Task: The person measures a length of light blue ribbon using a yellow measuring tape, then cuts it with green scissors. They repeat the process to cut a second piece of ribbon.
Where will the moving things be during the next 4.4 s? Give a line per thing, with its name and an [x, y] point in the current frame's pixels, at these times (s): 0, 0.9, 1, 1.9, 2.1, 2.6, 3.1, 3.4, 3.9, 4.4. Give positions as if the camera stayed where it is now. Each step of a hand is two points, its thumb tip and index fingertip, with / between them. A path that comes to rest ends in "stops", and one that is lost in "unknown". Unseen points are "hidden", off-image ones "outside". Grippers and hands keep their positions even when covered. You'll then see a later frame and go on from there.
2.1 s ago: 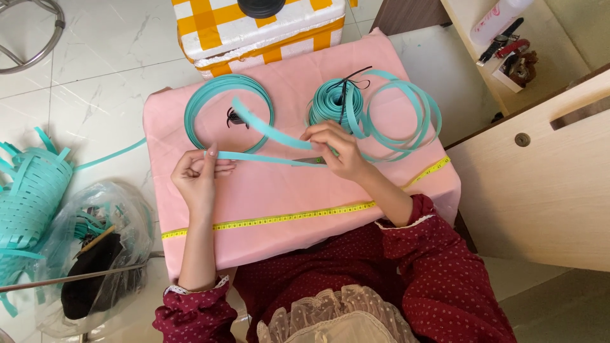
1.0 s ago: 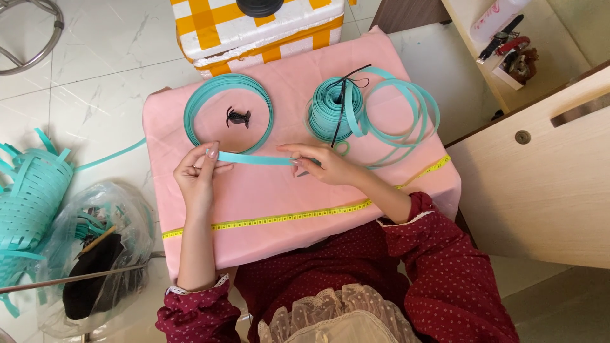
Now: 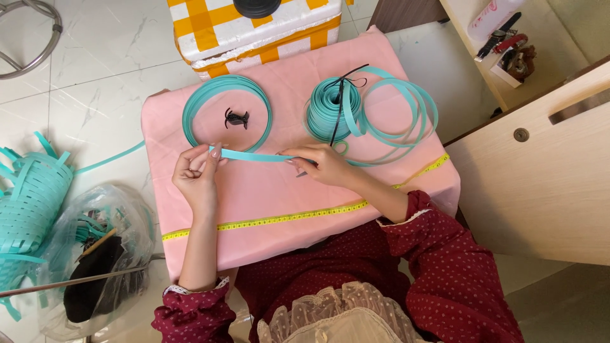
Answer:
light blue ribbon strip: [257, 157] [257, 159] [257, 159] [255, 156] [255, 155] [262, 155] [287, 168] [291, 193] [386, 168] [298, 212]
left hand: [215, 151]/[207, 144] [212, 150]/[207, 146] [213, 150]/[207, 146] [205, 150]/[200, 147] [203, 151]/[197, 148] [170, 153]/[164, 151] [176, 164]/[164, 158] [258, 184]/[257, 167] [306, 222]/[304, 221] [237, 236]/[238, 236]
right hand: [293, 161]/[282, 157] [290, 165]/[280, 161] [291, 165]/[284, 162] [293, 157]/[288, 164] [293, 156]/[289, 163] [331, 155]/[329, 159] [350, 157]/[346, 162] [323, 185]/[318, 190] [321, 212]/[321, 212] [357, 194]/[354, 196]

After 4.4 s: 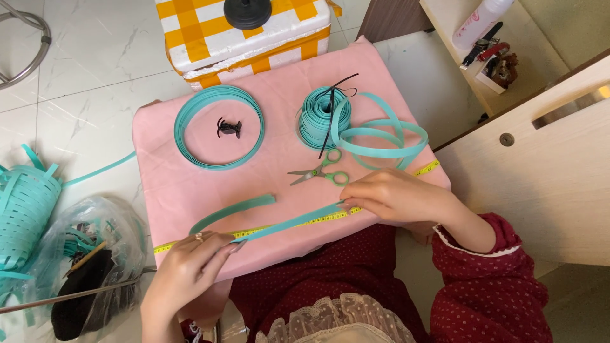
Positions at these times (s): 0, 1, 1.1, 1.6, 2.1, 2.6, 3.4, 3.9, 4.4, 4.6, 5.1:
light blue ribbon strip: [291, 223] [284, 201] [285, 196] [297, 219] [302, 227] [299, 226] [285, 211] [282, 202] [283, 203] [283, 201] [281, 206]
left hand: [230, 249]/[231, 249] [189, 248]/[196, 245] [189, 244]/[196, 239] [281, 237]/[277, 229] [290, 237]/[299, 235] [244, 253]/[254, 252] [161, 261]/[172, 256] [162, 246]/[172, 244] [165, 248]/[174, 247] [164, 245]/[175, 244] [218, 229]/[219, 200]
right hand: [349, 203]/[347, 205] [371, 168]/[367, 170] [367, 167]/[363, 169] [314, 209]/[320, 207] [315, 219]/[317, 219] [343, 207]/[344, 205] [384, 175]/[381, 174] [371, 171]/[367, 172] [369, 175]/[364, 176] [366, 174]/[362, 176] [321, 193]/[320, 192]

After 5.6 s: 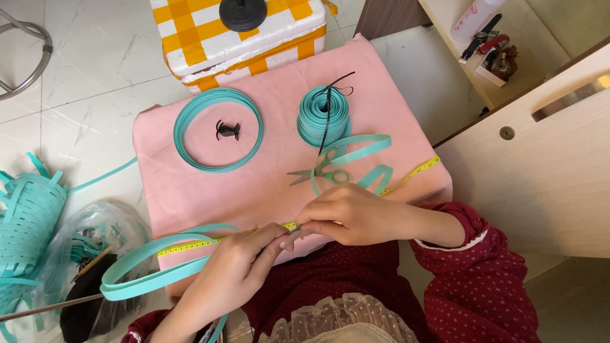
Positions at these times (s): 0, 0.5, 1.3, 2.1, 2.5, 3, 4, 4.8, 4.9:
light blue ribbon strip: [181, 272] [291, 238] [306, 221] [295, 181] [290, 176] [288, 169] [285, 172] stops
green-handled scissors: [319, 171] [319, 171] [319, 171] [319, 171] [319, 171] [319, 171] [331, 173] [308, 193] [306, 193]
left hand: [279, 240]/[287, 250] [252, 253]/[262, 255] [304, 223]/[288, 212] [279, 187]/[268, 198] [275, 177]/[262, 199] [265, 171]/[258, 192] [267, 176]/[259, 201] stops
right hand: [305, 226]/[302, 228] [331, 220]/[327, 223] [315, 213]/[323, 224] [301, 241]/[297, 226] [341, 178]/[344, 162] [383, 173]/[370, 189] [350, 181]/[350, 175] [306, 221]/[310, 205] [304, 219]/[307, 205]

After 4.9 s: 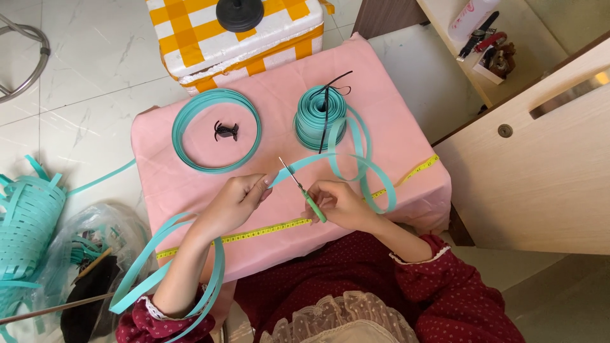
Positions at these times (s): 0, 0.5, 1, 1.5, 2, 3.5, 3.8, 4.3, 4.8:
light blue ribbon strip: [282, 174] [286, 175] [285, 175] [285, 175] [285, 175] [294, 197] stops
green-handled scissors: [304, 191] [308, 191] [307, 191] [307, 190] [307, 191] [312, 181] [315, 179] stops
left hand: [268, 178]/[260, 204] [269, 179]/[259, 204] [269, 179]/[258, 204] [270, 179]/[257, 203] [271, 178]/[257, 204] [283, 199]/[280, 215] [282, 197]/[289, 210] [283, 198]/[284, 212] [283, 198]/[280, 212]
right hand: [303, 218]/[306, 204] [305, 216]/[310, 203] [302, 216]/[310, 206] [302, 213]/[315, 203] [303, 215]/[315, 205] [302, 190]/[303, 175] stops

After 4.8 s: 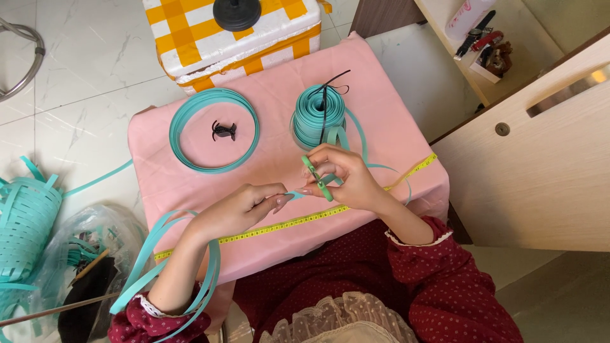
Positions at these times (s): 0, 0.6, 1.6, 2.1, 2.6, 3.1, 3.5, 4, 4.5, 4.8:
light blue ribbon strip: [296, 194] [297, 188] [294, 190] [294, 190] [296, 190] [291, 184] [288, 179] [286, 176] [289, 174] [291, 172]
green-handled scissors: [316, 178] [323, 222] [310, 208] [311, 211] [311, 210] [306, 202] [304, 197] [307, 193] [310, 191] [313, 190]
left hand: [282, 197]/[279, 211] [278, 193]/[273, 210] [277, 196]/[272, 211] [277, 195]/[271, 210] [279, 195]/[273, 211] [276, 190]/[270, 205] [273, 186]/[268, 200] [271, 181]/[268, 197] [273, 182]/[272, 197] [277, 181]/[274, 195]
right hand: [304, 190]/[304, 170] [315, 246]/[321, 222] [300, 231]/[311, 220] [300, 236]/[313, 224] [298, 236]/[312, 223] [295, 224]/[308, 215] [297, 215]/[309, 207] [300, 214]/[315, 204] [299, 210]/[313, 201] [303, 213]/[318, 202]

